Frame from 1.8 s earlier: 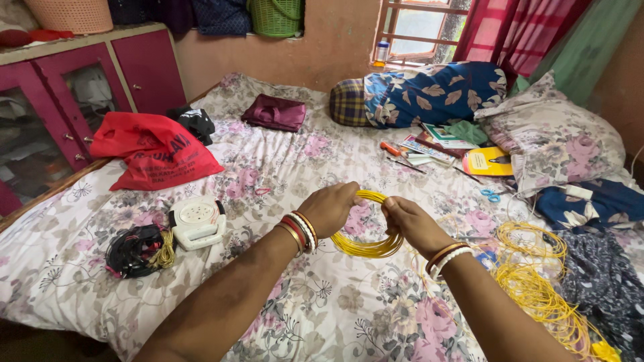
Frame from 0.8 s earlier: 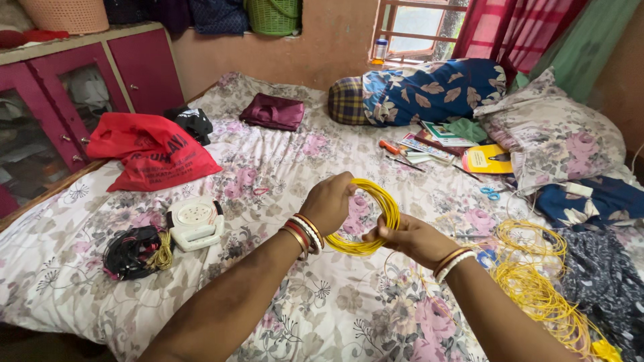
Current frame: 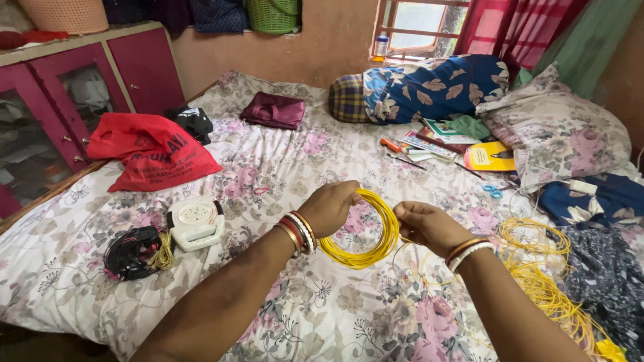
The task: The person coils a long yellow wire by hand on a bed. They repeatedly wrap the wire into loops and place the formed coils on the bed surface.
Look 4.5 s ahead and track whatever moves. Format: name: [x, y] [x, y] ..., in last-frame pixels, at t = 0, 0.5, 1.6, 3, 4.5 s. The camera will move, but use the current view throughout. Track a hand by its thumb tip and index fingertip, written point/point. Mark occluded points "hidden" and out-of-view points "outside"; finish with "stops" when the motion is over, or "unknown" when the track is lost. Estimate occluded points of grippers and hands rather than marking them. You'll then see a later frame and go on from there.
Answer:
yellow wire coil: [359, 228] [353, 231] [362, 209] [371, 207] [380, 237]
left hand: [355, 194]/[354, 197] [352, 198]/[353, 198] [350, 180]/[349, 180] [354, 174]/[352, 179] [382, 205]/[376, 208]
right hand: [398, 212]/[393, 220] [402, 204]/[403, 222] [400, 195]/[386, 209] [394, 195]/[386, 194] [390, 205]/[385, 214]

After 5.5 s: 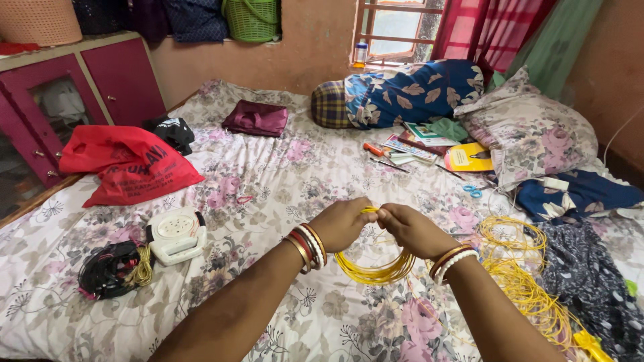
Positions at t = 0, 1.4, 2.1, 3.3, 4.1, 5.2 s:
yellow wire coil: [374, 247] [376, 227] [366, 238] [371, 255] [371, 237] [362, 224]
left hand: [376, 215]/[370, 215] [365, 205]/[359, 204] [365, 207]/[357, 210] [371, 229]/[365, 224] [357, 205]/[354, 210] [346, 195]/[342, 198]
right hand: [380, 215]/[379, 227] [400, 199]/[396, 217] [387, 211]/[380, 227] [381, 226]/[383, 244] [399, 224]/[387, 235] [398, 207]/[389, 213]

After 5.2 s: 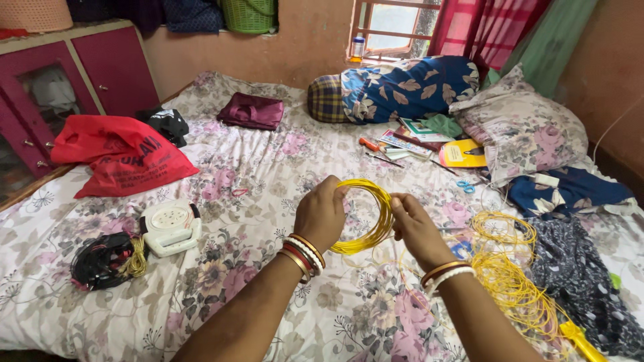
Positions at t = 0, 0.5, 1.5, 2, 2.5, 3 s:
yellow wire coil: [358, 216] [358, 210] [364, 242] [361, 245] [357, 222] [358, 218]
left hand: [344, 188]/[339, 190] [330, 181]/[332, 194] [372, 224]/[361, 217] [368, 211]/[363, 213] [348, 186]/[345, 198] [343, 185]/[342, 199]
right hand: [394, 200]/[385, 206] [399, 199]/[373, 203] [370, 208]/[368, 219] [371, 201]/[365, 217] [393, 199]/[372, 211] [393, 193]/[375, 207]

